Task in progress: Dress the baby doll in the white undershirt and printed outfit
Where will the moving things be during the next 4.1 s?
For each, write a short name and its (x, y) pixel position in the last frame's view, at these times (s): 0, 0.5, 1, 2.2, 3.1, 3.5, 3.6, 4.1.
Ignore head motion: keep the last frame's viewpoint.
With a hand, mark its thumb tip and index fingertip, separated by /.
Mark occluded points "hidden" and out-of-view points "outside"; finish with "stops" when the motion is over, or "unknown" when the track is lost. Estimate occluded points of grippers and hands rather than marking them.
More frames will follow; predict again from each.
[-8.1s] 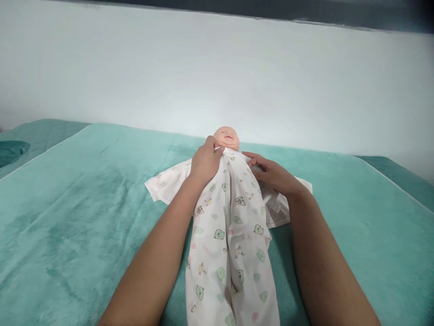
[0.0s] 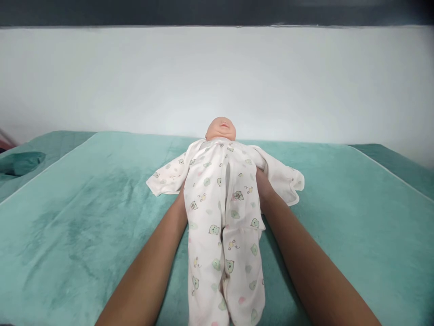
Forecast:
baby doll: (221, 130) (218, 131) (218, 135) (220, 148) stops
white printed baby shirt: (193, 152) (191, 152) (189, 154) (259, 183) (259, 183) (259, 183) (259, 183) (269, 195)
white printed baby pants: (224, 222) (226, 217) (224, 217) (230, 272) outside stops
right hand: (241, 163)/(235, 165) (242, 166)/(238, 168) (243, 168)/(240, 173) (250, 294)/(249, 273) (285, 324)/(273, 309) (248, 218)/(243, 217) (247, 216)/(244, 217) (252, 230)/(248, 232)

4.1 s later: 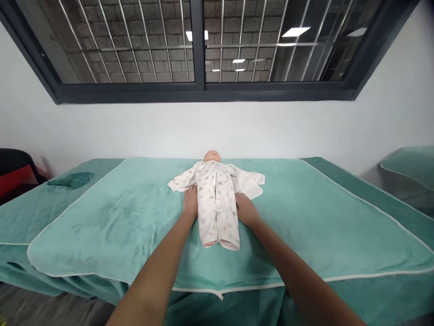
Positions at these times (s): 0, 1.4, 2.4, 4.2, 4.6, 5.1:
white printed baby shirt: (239, 180) (238, 181) (231, 182) (192, 187) (193, 186) (199, 176)
left hand: (201, 194)/(202, 190) (207, 215)/(212, 205) (184, 199)/(181, 198) (176, 197)/(174, 201) (177, 198)/(175, 201) (199, 186)/(196, 190)
right hand: (234, 204)/(232, 206) (233, 208)/(227, 206) (252, 194)/(253, 192) (196, 173)/(196, 171) (201, 170)/(199, 170) (200, 162)/(198, 163)

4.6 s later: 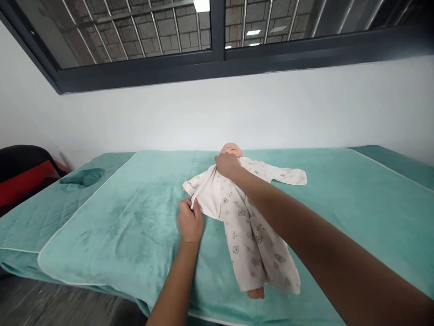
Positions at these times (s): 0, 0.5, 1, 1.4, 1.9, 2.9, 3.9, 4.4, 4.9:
white printed baby shirt: (214, 187) (224, 175) (239, 176) (242, 183) (243, 185) (245, 183) stops
left hand: (194, 202)/(192, 205) (225, 191)/(222, 195) (249, 209)/(260, 206) (254, 216)/(261, 219) (195, 191)/(191, 181) (173, 194)/(174, 183) (235, 149)/(236, 152) (236, 151)/(237, 152) (237, 154)/(236, 151)
right hand: (221, 164)/(218, 164) (221, 155)/(218, 156) (230, 165)/(228, 160) (241, 153)/(237, 152) (235, 158)/(233, 155) (244, 153)/(250, 159) (238, 151)/(238, 155) stops

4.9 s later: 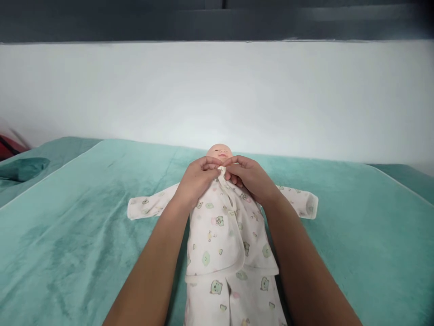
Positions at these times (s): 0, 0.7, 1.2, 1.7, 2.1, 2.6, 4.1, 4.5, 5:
white printed baby shirt: (227, 224) (226, 227) (225, 227) (226, 226) (227, 227) (226, 226) (228, 232) stops
left hand: (223, 172)/(223, 165) (224, 190)/(224, 193) (224, 190)/(224, 194) (227, 187)/(226, 195) (225, 192)/(222, 196) (223, 194)/(220, 198) (232, 215)/(228, 215) (233, 220)/(229, 221) (233, 216)/(230, 216)
right hand: (227, 171)/(225, 172) (230, 193)/(246, 197) (235, 190)/(234, 193) (231, 195)/(230, 190) (229, 198)/(228, 192) (231, 195)/(230, 188) (233, 217)/(241, 225) (233, 212)/(243, 222) (234, 211)/(242, 225)

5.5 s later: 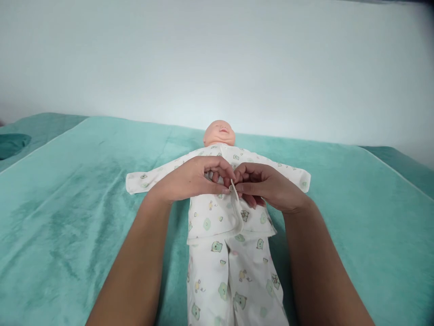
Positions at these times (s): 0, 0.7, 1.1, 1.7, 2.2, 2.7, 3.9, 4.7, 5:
white printed baby shirt: (227, 199) (227, 199) (227, 200) (227, 199) (227, 200) (227, 200) (228, 198) (225, 202) (225, 211)
left hand: (232, 189)/(235, 183) (231, 188)/(238, 189) (233, 190)/(234, 190) (231, 188)/(231, 187) (235, 187)/(231, 188) (233, 186)/(229, 182) (224, 168)/(220, 168) (186, 250)/(192, 242) (181, 250)/(185, 246)
right hand: (234, 188)/(237, 187) (238, 193)/(237, 183) (239, 192)/(236, 185) (238, 195)/(236, 183) (237, 198)/(237, 185) (234, 194)/(240, 184) (242, 176)/(244, 180) (262, 248)/(250, 237) (289, 246)/(277, 240)

